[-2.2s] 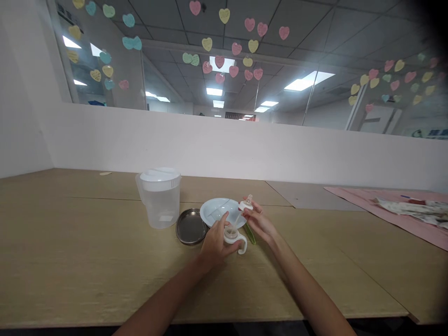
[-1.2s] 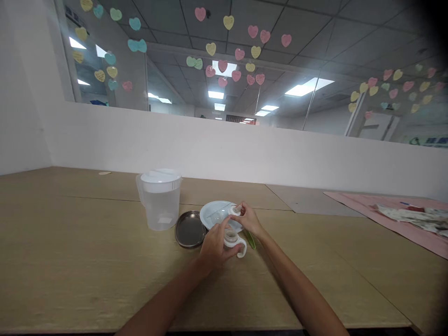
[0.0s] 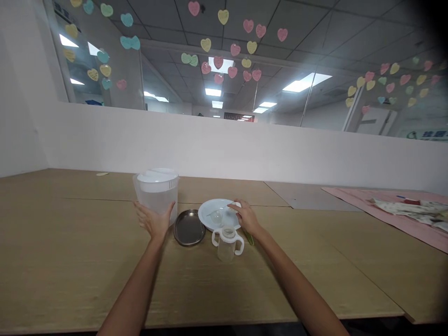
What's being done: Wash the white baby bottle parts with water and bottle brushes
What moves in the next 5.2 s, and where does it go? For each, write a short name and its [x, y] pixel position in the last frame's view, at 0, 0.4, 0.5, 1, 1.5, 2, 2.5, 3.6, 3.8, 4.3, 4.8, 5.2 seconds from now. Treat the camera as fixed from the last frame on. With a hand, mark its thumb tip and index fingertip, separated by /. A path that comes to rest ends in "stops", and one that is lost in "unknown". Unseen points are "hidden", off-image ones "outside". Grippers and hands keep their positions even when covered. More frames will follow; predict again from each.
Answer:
translucent plastic pitcher: hidden [161, 190] [165, 186] [185, 194] [186, 194] [191, 194] [196, 195] [157, 195] [155, 201] stops
yellow sponge brush with green handle: [250, 237] [250, 237] [250, 237] [250, 237] [250, 237] [250, 237] [250, 237] [250, 237] [250, 237] [250, 237] [248, 232] [253, 202]
white bottle collar ring: [236, 206] [237, 209] [238, 205] [237, 216] [230, 222] stops
right hand: [241, 214]/[229, 206] [240, 213]/[232, 204] [240, 212]/[231, 207] [236, 222]/[232, 211] [255, 212]/[253, 208] [256, 220]/[255, 220] [255, 220]/[255, 221] [255, 221]/[254, 221] [254, 221]/[254, 222] [247, 220]/[248, 225] [244, 222]/[245, 226] [255, 209]/[253, 212]

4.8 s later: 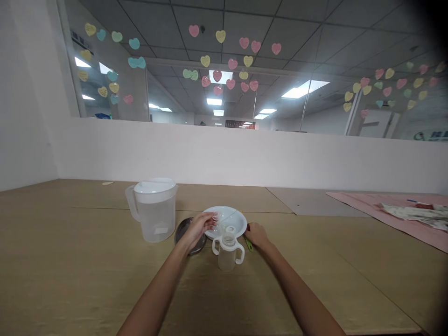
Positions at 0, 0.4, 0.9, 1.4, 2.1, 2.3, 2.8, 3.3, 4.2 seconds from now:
yellow sponge brush with green handle: [247, 240] [252, 209] [233, 215] [234, 216] [231, 223] [236, 211] [228, 223] [228, 225] [235, 215]
bottle straw with white weight: hidden hidden [212, 217] [212, 220] [210, 219] [209, 219] [205, 214] [206, 213] [192, 220]
left hand: [214, 215]/[217, 216] [217, 222]/[213, 213] [216, 218]/[216, 215] [215, 219]/[214, 220] [214, 222]/[214, 219] [211, 219]/[212, 217] [207, 216]/[210, 218] [207, 214]/[209, 215] [192, 220]/[188, 217]
right hand: [246, 230]/[247, 234] [256, 216]/[255, 219] [244, 223]/[242, 223] [246, 223]/[244, 223] [244, 227]/[243, 230] [249, 222]/[245, 220] [242, 224]/[240, 227] [242, 225]/[243, 229] [243, 214]/[246, 212]

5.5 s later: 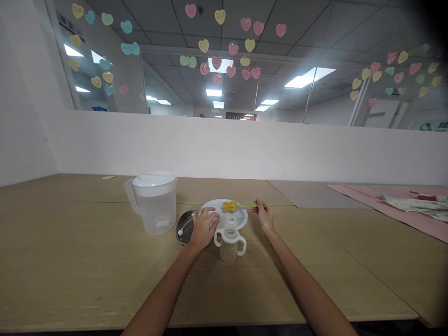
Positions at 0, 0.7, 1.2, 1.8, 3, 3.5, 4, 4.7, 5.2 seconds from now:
yellow sponge brush with green handle: [242, 206] [235, 209] [237, 208] [241, 206] [239, 204] [244, 204] [242, 206] [236, 210] [234, 211]
clear bottle cap: [217, 220] [214, 213] [212, 215] [215, 214] [214, 212] [197, 210] [197, 219] hidden hidden
left hand: [217, 218]/[219, 219] [217, 217]/[214, 204] [220, 218]/[215, 204] [220, 218]/[215, 204] [217, 216]/[215, 205] [200, 213]/[196, 204] [198, 221]/[200, 211] [210, 213]/[211, 219] [220, 224]/[224, 226]
right hand: [258, 199]/[255, 202] [254, 199]/[250, 205] [256, 198]/[255, 207] [261, 197]/[258, 204] [260, 196]/[257, 203] [263, 197]/[262, 203] [262, 198]/[260, 204] [250, 201]/[247, 209] [250, 201]/[246, 210]

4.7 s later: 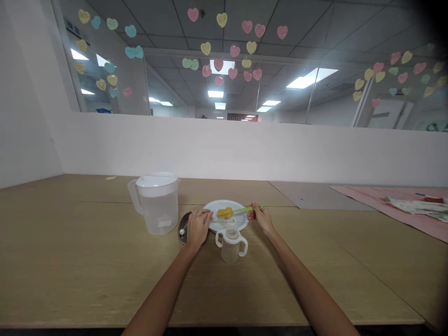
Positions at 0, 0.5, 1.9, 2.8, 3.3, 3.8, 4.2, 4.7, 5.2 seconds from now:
yellow sponge brush with green handle: [237, 211] [235, 212] [238, 210] [240, 207] [244, 202] [240, 204] [239, 204] [243, 207] [245, 210]
left hand: [211, 213]/[213, 219] [221, 224]/[225, 226] [215, 213]/[212, 207] [216, 215]/[217, 213] [216, 213]/[217, 212] [217, 215]/[218, 214] [216, 214]/[216, 212] [209, 215]/[211, 218] [200, 215]/[205, 216]
right hand: [252, 202]/[248, 210] [252, 202]/[248, 211] [256, 200]/[254, 208] [258, 199]/[256, 206] [262, 199]/[259, 204] [259, 198]/[255, 205] [258, 199]/[257, 205] [263, 199]/[259, 206] [258, 202]/[254, 211]

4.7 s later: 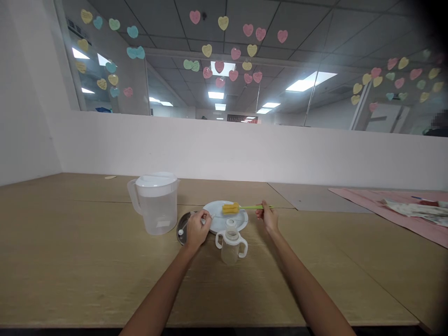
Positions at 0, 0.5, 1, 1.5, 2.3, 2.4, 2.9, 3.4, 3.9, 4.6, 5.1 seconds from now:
yellow sponge brush with green handle: [242, 208] [244, 211] [238, 218] [237, 219] [235, 216] [238, 209] [235, 211] [235, 208] [237, 211] [244, 211] [245, 211]
white bottle collar ring: [231, 223] [231, 223] [231, 223] [231, 223] [212, 218] [211, 217] [210, 214] [213, 208] [219, 214] [198, 221] [200, 221]
left hand: [208, 215]/[210, 219] [199, 216]/[204, 217] [197, 220]/[201, 223] [204, 218]/[207, 218] [213, 218]/[211, 213] [213, 217]/[210, 213] [213, 219]/[210, 210] [212, 214]/[210, 202] [219, 223]/[220, 207] [199, 221]/[194, 216] [201, 218]/[196, 215]
right hand: [262, 200]/[258, 207] [257, 204]/[253, 213] [254, 203]/[250, 214] [253, 202]/[249, 213] [254, 203]/[251, 212] [258, 202]/[255, 209] [254, 200]/[251, 207] [253, 202]/[252, 207] [252, 203]/[252, 208] [264, 207]/[260, 209] [264, 208]/[261, 210]

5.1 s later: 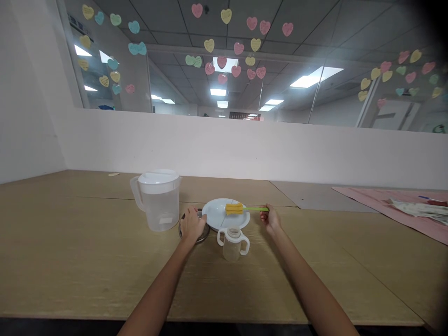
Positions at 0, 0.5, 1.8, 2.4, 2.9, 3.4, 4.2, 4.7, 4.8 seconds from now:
baby bottle with white handles: [232, 245] [232, 245] [247, 245] [250, 250] [248, 254] [231, 289] [229, 265] [210, 211] [211, 213]
yellow sponge brush with green handle: [246, 209] [246, 209] [247, 209] [246, 209] [247, 209] [246, 211] [247, 209] [255, 197] [252, 198]
white bottle collar ring: [202, 218] hidden [193, 233] stops
left hand: [203, 215]/[197, 212] [203, 221]/[203, 218] [252, 251]/[248, 230] [257, 267]/[250, 231] [247, 266]/[251, 233] [215, 289]/[242, 284] [217, 267]/[241, 247] [218, 214]/[206, 200] [215, 215]/[211, 202]
right hand: [266, 206]/[263, 208] [266, 206]/[262, 208] [267, 206]/[264, 208] [266, 206]/[263, 208] [266, 208]/[263, 209] [264, 209]/[262, 211] [265, 209]/[263, 210] [271, 199]/[268, 204] [271, 195]/[265, 201]

